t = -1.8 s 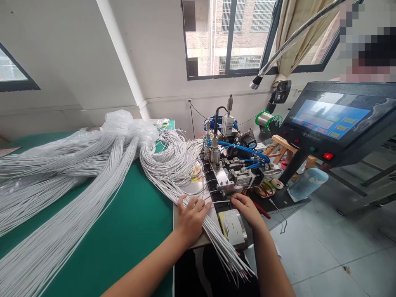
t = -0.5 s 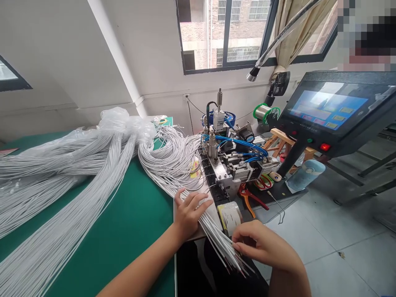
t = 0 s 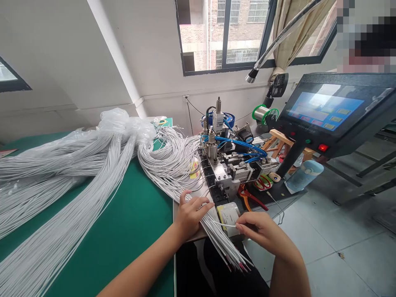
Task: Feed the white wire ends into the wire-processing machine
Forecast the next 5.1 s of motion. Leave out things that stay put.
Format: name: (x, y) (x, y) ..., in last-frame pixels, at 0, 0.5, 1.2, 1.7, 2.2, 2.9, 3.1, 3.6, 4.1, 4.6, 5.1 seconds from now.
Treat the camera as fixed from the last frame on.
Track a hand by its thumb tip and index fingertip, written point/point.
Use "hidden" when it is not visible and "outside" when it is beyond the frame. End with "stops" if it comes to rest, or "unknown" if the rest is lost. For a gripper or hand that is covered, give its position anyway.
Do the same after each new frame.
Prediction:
white wire: (226, 225) (225, 211) (223, 234) (220, 207) (221, 200) (219, 196) (219, 195) (218, 196) (212, 187) hidden hidden
left hand: (203, 207)/(212, 206) (209, 209)/(213, 208) (208, 207)/(210, 206) (211, 212)/(213, 208) (204, 206)/(211, 204) (203, 205)/(211, 200) (204, 207)/(211, 200) (204, 207)/(210, 201) (204, 206)/(213, 201) (206, 209)/(216, 205) (206, 206)/(206, 212)
right hand: (238, 225)/(239, 234) (238, 202)/(238, 214) (230, 234)/(220, 231) (228, 205)/(226, 207) (234, 193)/(229, 194) (231, 192)/(231, 197) (230, 192)/(233, 198) (229, 193)/(233, 199) (235, 195)/(238, 204) (240, 213)/(235, 213) (239, 197)/(234, 196)

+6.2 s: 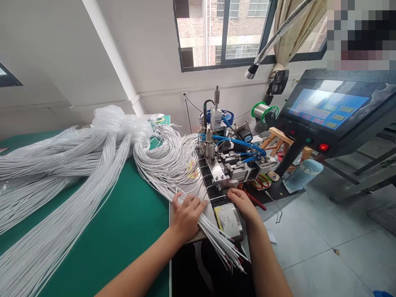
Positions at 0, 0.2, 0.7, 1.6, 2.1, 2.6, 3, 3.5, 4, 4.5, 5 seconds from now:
white wire: (217, 198) (217, 198) (208, 188) hidden hidden hidden hidden hidden hidden hidden hidden
white wire: hidden hidden hidden (224, 205) (220, 199) (217, 198) (216, 198) (208, 188) hidden hidden hidden
white wire: hidden hidden hidden hidden hidden hidden hidden hidden (226, 233) (229, 216) (223, 210)
left hand: (199, 207)/(207, 202) (199, 207)/(207, 202) (202, 205)/(206, 202) (201, 211)/(215, 206) (201, 209)/(212, 205) (199, 208)/(209, 202) (200, 207)/(207, 205) (203, 205)/(208, 200) (203, 204)/(208, 201) (207, 213)/(215, 210) (206, 213)/(209, 214)
right hand: (227, 194)/(232, 200) (227, 194)/(232, 200) (239, 203)/(239, 211) (236, 200)/(236, 205) (230, 192)/(230, 198) (227, 193)/(232, 200) (229, 194)/(232, 202) (240, 233)/(241, 243) (236, 244)/(239, 243) (243, 217)/(242, 220) (239, 201)/(233, 200)

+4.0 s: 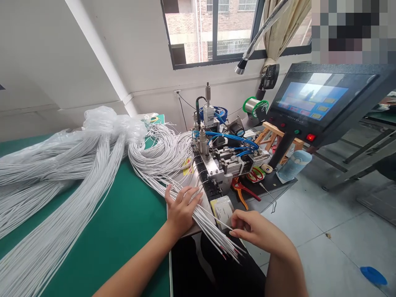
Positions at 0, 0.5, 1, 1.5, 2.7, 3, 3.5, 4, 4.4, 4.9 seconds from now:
white wire: (222, 223) (223, 207) (218, 202) (216, 199) (211, 192) (204, 181) hidden hidden hidden hidden
white wire: hidden hidden hidden hidden hidden hidden (222, 214) (217, 197) (216, 198) (213, 191)
left hand: (199, 198)/(203, 195) (203, 206)/(211, 203) (202, 206)/(205, 207) (197, 205)/(208, 202) (195, 202)/(202, 198) (198, 203)/(205, 200) (202, 209)/(210, 206) (202, 204)/(203, 205) (200, 201)/(199, 208) (197, 201)/(204, 196)
right hand: (232, 233)/(234, 232) (237, 207)/(237, 210) (233, 193)/(228, 193) (233, 191)/(227, 192) (223, 187)/(227, 194) (228, 206)/(231, 214) (233, 216)/(235, 221) (230, 190)/(226, 190) (228, 190)/(223, 191) (224, 188)/(225, 192)

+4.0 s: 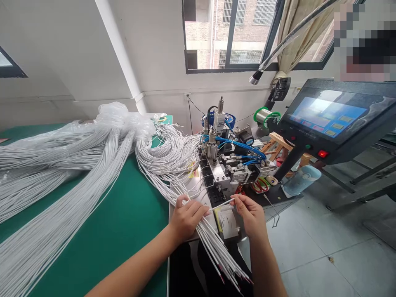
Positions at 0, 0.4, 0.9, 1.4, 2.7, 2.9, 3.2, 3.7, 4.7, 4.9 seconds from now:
white wire: (222, 205) (220, 205) (217, 198) (217, 198) hidden hidden hidden hidden hidden hidden
white wire: hidden hidden hidden hidden (222, 210) (220, 207) (219, 206) (216, 198) (208, 189) (208, 189)
left hand: (206, 210)/(207, 211) (204, 207)/(202, 214) (201, 206)/(208, 202) (201, 207)/(206, 201) (204, 208)/(210, 207) (203, 209)/(207, 210) (202, 209)/(210, 209) (198, 204)/(209, 202) stops
right hand: (235, 198)/(231, 198) (233, 199)/(227, 199) (229, 196)/(229, 200) (226, 194)/(231, 201) (235, 210)/(235, 217) (233, 203)/(234, 210) (230, 198)/(230, 204) (228, 194)/(230, 200) (237, 201)/(238, 210) (232, 237)/(234, 241)

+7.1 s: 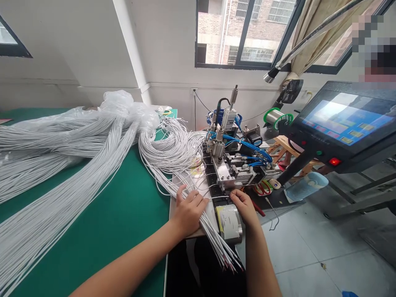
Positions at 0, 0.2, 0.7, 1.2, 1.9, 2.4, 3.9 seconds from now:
white wire: (219, 196) (219, 197) (219, 196) (212, 186) hidden hidden hidden
white wire: hidden hidden hidden (225, 208) (225, 203) (223, 203) (218, 196)
right hand: (231, 194)/(234, 201) (230, 194)/(234, 201) (232, 195)/(234, 202) (235, 209)/(233, 212) (240, 201)/(237, 200) (237, 200)/(232, 201) (240, 198)/(241, 203)

